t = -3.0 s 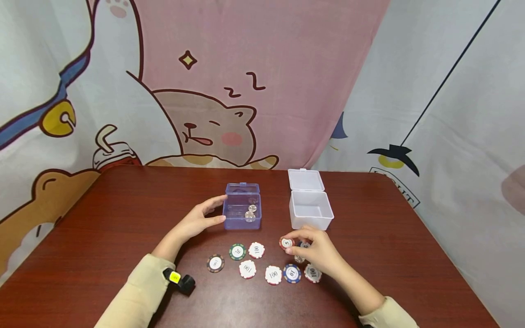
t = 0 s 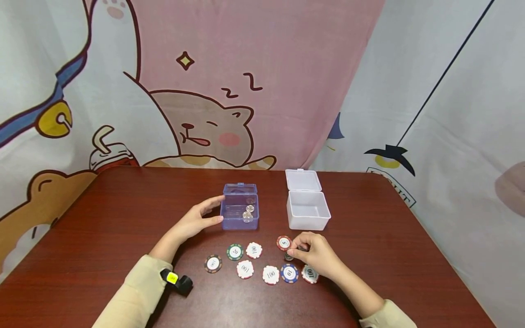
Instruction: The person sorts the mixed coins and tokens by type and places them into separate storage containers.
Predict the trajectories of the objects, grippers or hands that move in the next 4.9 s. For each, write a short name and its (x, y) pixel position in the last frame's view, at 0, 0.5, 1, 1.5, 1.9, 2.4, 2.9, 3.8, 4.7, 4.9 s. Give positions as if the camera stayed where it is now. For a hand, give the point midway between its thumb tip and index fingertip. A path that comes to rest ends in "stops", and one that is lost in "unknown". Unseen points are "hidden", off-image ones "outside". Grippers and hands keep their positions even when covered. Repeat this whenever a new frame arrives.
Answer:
silver coin: (289, 257) (278, 254) (266, 247) (257, 231) (252, 220) (247, 209) (248, 205) (247, 208) hidden hidden
right hand: (296, 253) (287, 251) (274, 243) (265, 228) (261, 218) (257, 207) (256, 203) (254, 202) (252, 199) (254, 198)

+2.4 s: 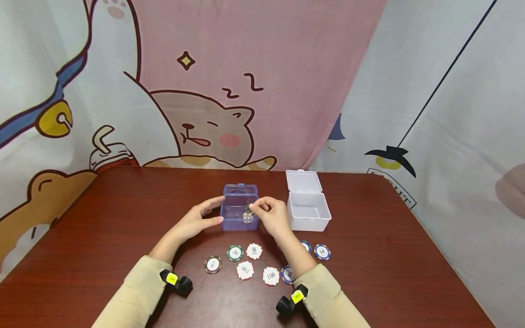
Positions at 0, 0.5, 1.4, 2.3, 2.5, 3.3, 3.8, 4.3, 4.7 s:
right hand: (257, 207) (257, 204) (254, 203) (252, 199) (254, 198) (282, 197) (305, 197) (326, 198) (335, 198)

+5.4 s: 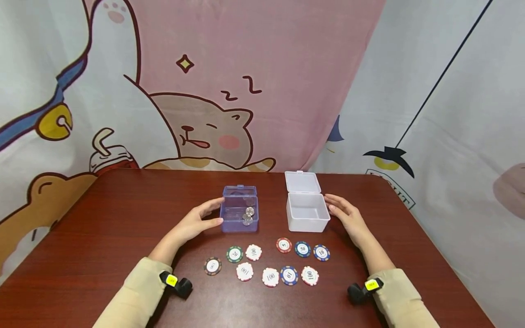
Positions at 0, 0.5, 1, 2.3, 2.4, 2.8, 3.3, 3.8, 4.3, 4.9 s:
brown poker chip: (212, 266) (212, 266) (212, 266) (212, 266) (212, 266) (213, 266) (212, 267) (212, 265) (212, 263) (223, 257)
left hand: (228, 210) (228, 210) (223, 209) (220, 259) (220, 262) (222, 267) (219, 271) (218, 269) (219, 268) (231, 260)

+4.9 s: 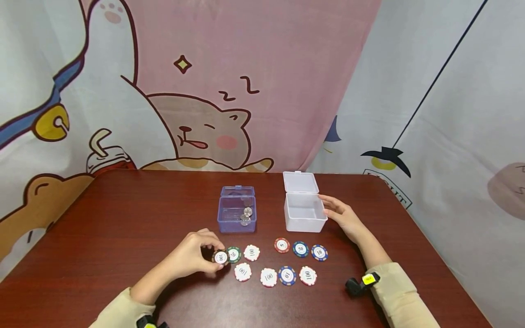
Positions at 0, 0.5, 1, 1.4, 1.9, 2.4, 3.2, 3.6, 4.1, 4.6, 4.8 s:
brown poker chip: (221, 258) (234, 254) (254, 247) (265, 235) (277, 223) (288, 209) (298, 200) (298, 200) (293, 204) (295, 216) (295, 216)
left hand: (229, 261) (242, 257) (261, 249) (272, 238) (285, 226) (296, 210) (306, 201) stops

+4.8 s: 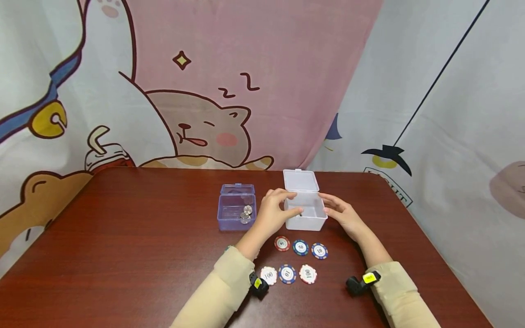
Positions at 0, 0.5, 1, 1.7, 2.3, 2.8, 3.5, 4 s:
red poker chip: (282, 243) (282, 243) (282, 243) (281, 245) (282, 244) (282, 244) (287, 230) (292, 217)
left hand: (306, 202) (302, 216) (298, 232) (292, 243) (291, 247) (292, 247) (298, 232) (302, 219)

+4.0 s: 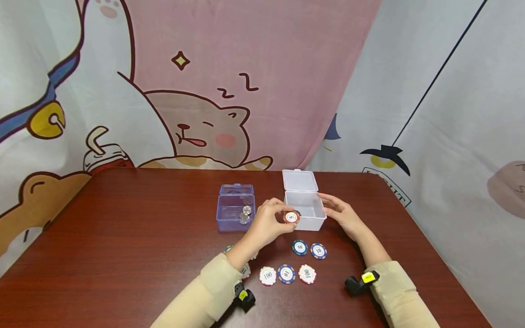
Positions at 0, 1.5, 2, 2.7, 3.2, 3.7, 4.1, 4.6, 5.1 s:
red poker chip: (291, 217) (297, 200) (294, 211) stops
left hand: (301, 218) (305, 200) (305, 199) (308, 202) (310, 219) (309, 240) (309, 246) stops

